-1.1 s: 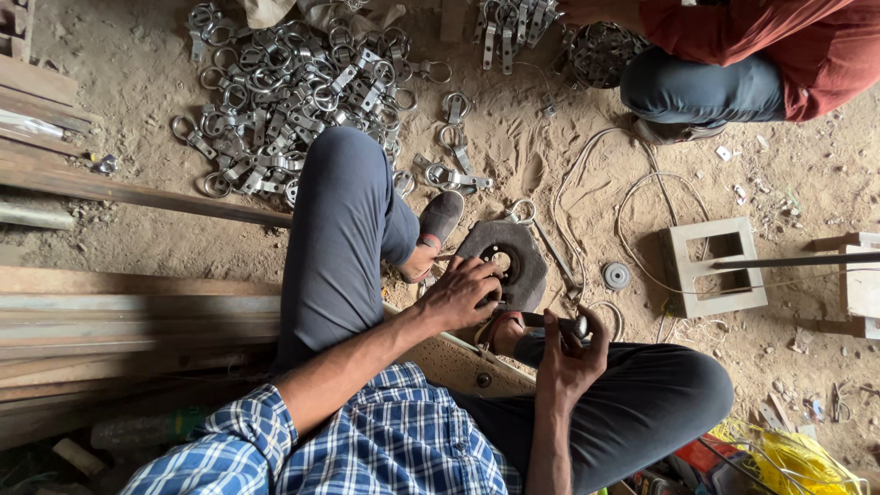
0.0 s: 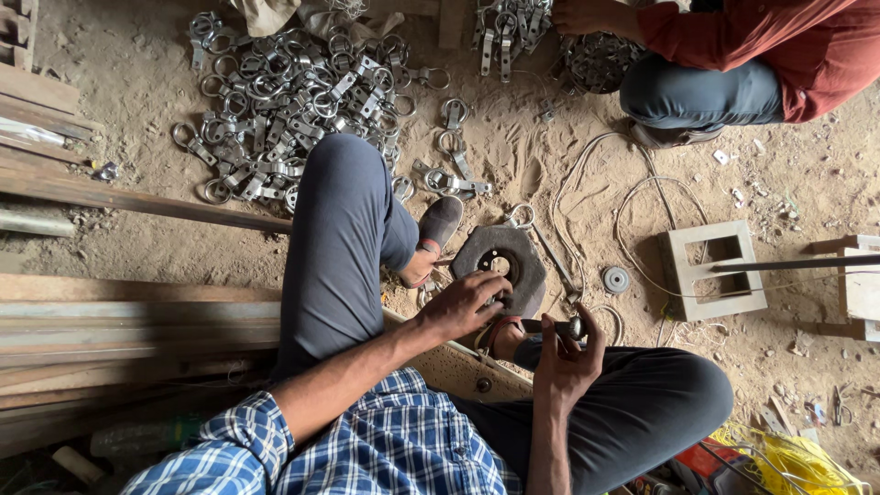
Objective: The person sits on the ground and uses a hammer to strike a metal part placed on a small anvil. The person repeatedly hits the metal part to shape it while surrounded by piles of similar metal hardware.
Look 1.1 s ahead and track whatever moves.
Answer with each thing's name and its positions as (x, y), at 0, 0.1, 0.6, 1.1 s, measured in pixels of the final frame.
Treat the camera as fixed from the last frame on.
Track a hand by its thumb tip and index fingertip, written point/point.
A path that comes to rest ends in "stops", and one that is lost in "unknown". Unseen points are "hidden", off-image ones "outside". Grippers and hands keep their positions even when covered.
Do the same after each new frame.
right hand: (545, 323)/(577, 307) (545, 323)/(576, 307) (547, 325)/(601, 310) (559, 310)/(592, 302)

